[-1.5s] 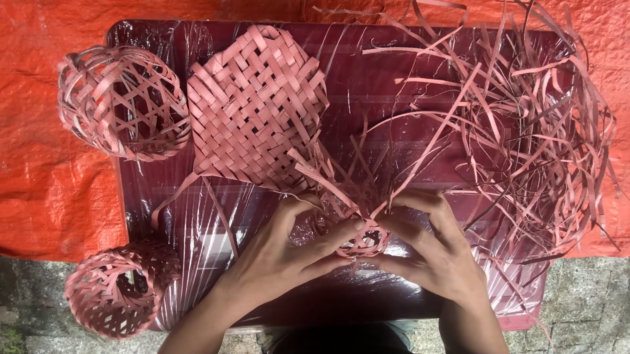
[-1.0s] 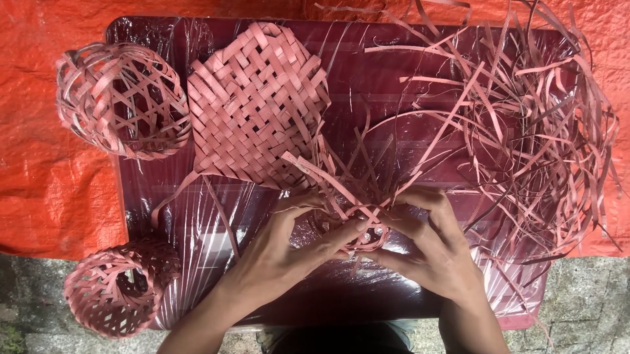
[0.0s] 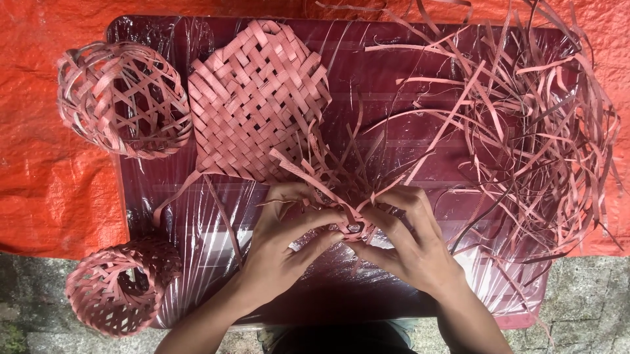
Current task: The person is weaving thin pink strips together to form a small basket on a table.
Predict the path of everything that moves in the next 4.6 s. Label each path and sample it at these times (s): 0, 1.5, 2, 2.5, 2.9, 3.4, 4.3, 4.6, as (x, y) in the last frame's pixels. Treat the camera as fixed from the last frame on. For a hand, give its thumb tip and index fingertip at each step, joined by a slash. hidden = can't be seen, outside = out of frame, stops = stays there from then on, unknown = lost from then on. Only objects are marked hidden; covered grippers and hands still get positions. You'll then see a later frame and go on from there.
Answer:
unfinished small pink woven basket: (348, 216) (360, 269) (360, 271) (352, 265) (354, 269) (313, 240) (313, 209) (338, 231)
long thin pink strip: (443, 130) (443, 130) (443, 130) (443, 130) (443, 130) (443, 130) (491, 189) (482, 225)
left hand: (335, 238)/(337, 217) (349, 302)/(334, 231) (336, 289)/(340, 233) (300, 262)/(335, 219) (310, 259)/(338, 225) (322, 294)/(293, 246) (293, 241)/(289, 188) (321, 244)/(314, 206)
right hand: (351, 245)/(365, 211) (391, 298)/(396, 214) (384, 300)/(398, 229) (396, 303)/(393, 229) (394, 298)/(393, 224) (404, 228)/(403, 201) (371, 291)/(373, 287) (387, 284)/(403, 309)

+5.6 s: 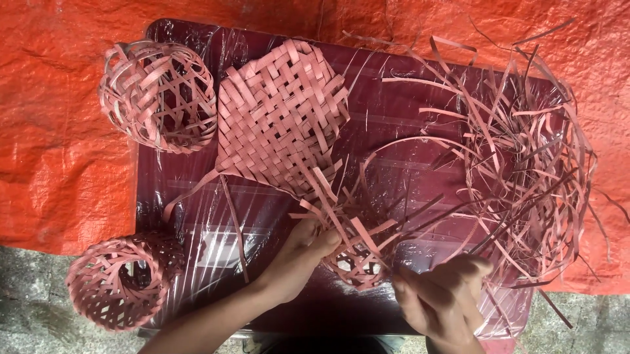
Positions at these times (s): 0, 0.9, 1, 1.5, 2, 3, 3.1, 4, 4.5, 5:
unfinished small pink woven basket: (354, 250) (355, 244) (355, 242) (349, 240) (366, 221) (372, 224) (372, 224) (367, 220) (370, 220) (373, 222)
long thin pink strip: (482, 236) (475, 211) (474, 209) (471, 206) (493, 203) (488, 204) (488, 204) (476, 198) (479, 201) (475, 193)
left hand: (335, 235)/(342, 231) (354, 252)/(346, 212) (357, 251)/(343, 205) (357, 259)/(334, 199) (346, 259)/(309, 209) (354, 232)/(354, 213) (354, 232)/(353, 212) (358, 241)/(355, 220) (362, 240)/(363, 226) (363, 250)/(362, 234)
right hand: (397, 278)/(404, 275) (406, 266)/(411, 272) (405, 264)/(415, 272) (395, 258)/(404, 266) (405, 239)/(410, 246) (401, 225)/(407, 225) (399, 223)/(406, 225) (384, 232)/(385, 220) (373, 235)/(378, 228) (369, 261)/(381, 249)

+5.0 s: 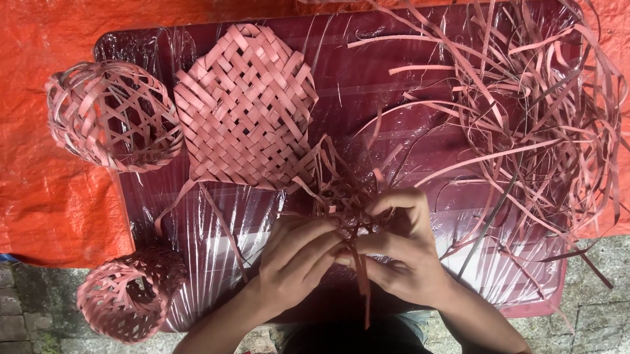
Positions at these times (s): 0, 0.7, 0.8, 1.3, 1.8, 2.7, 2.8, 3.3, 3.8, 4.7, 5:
unfinished small pink woven basket: (345, 216) (335, 218) (336, 215) (342, 221) (328, 230) (337, 243) (337, 243) (337, 244) (338, 243) (340, 241) (346, 241)
long thin pink strip: (448, 170) (462, 181) (460, 180) (469, 181) (473, 228) (480, 263) (479, 263) (430, 296) (457, 281) (448, 195) (453, 194)
left hand: (342, 246)/(336, 231) (315, 222)/(301, 207) (317, 220)/(300, 207) (374, 268)/(347, 217) (351, 257)/(319, 201) (350, 285)/(337, 221) (351, 284)/(337, 221) (354, 280)/(353, 244) (355, 293)/(345, 228) (360, 295)/(339, 213) (353, 276)/(344, 215)
right hand: (342, 261)/(351, 248) (360, 226)/(367, 215) (359, 223)/(363, 213) (366, 221)/(366, 209) (371, 243)/(361, 235) (378, 234)/(373, 237) (374, 234)/(372, 237) (367, 231)/(372, 224) (380, 234)/(378, 229) (373, 218)/(378, 209) (372, 221)/(375, 212)

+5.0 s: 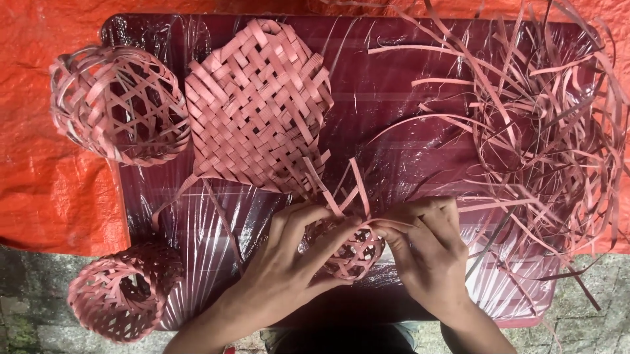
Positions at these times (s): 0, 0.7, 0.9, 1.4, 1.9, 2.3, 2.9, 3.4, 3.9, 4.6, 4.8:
unfinished small pink woven basket: (349, 248) (344, 256) (341, 258) (337, 258) (346, 254) (350, 253) (349, 254) (352, 250) (352, 249) (359, 242) (358, 218)
long thin pink strip: (463, 208) (449, 222) (447, 222) (441, 214) (460, 215) (467, 226) (475, 236) (476, 228) (474, 233) (484, 246) (479, 233)
left hand: (353, 283)/(351, 221) (358, 274)/(343, 245) (353, 261)/(340, 245) (339, 249)/(327, 241) (356, 294)/(351, 224) (349, 282)/(359, 228) (356, 283)/(357, 227) (353, 280)/(353, 224) (352, 278)/(355, 226) (353, 273)/(352, 244) (342, 252)/(343, 231)
right hand: (378, 229)/(382, 220) (367, 249)/(368, 243) (361, 258)/(358, 247) (364, 257)/(367, 262) (370, 248)/(374, 229) (374, 243)/(377, 230) (370, 255)/(375, 235) (375, 243)/(376, 236) (379, 236)/(375, 230) (374, 269)/(379, 267) (359, 259)/(370, 262)

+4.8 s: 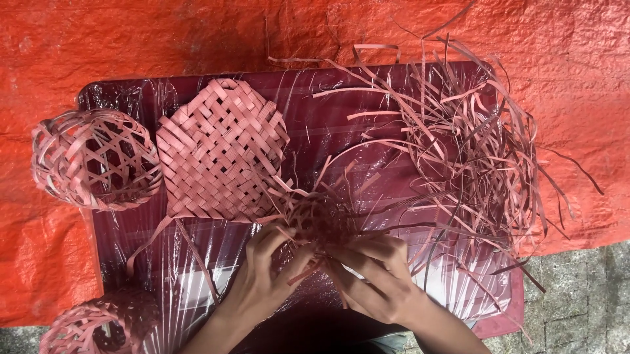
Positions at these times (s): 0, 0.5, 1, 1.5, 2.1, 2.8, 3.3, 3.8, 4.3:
unfinished small pink woven basket: (320, 231) (314, 233) (318, 237) (322, 236) (326, 244) (309, 228) (305, 227) (302, 231) (296, 234)
long thin pink strip: (413, 226) (423, 238) (425, 245) (426, 252) (445, 260) (407, 283) (403, 281) (394, 279) (395, 277)
left hand: (314, 269)/(309, 246) (318, 272)/(307, 235) (320, 278)/(293, 228) (317, 272)/(297, 237) (320, 281)/(304, 237) (318, 303)/(319, 300) (314, 266)/(311, 258) (317, 267)/(315, 264) (314, 271)/(322, 272)
right hand: (321, 264)/(329, 264) (330, 249)/(336, 249) (350, 254)/(349, 245) (355, 247)/(362, 233) (360, 237)/(367, 218) (341, 250)/(334, 239) (339, 261)/(332, 250) (336, 259)/(330, 249) (341, 248)/(338, 239)

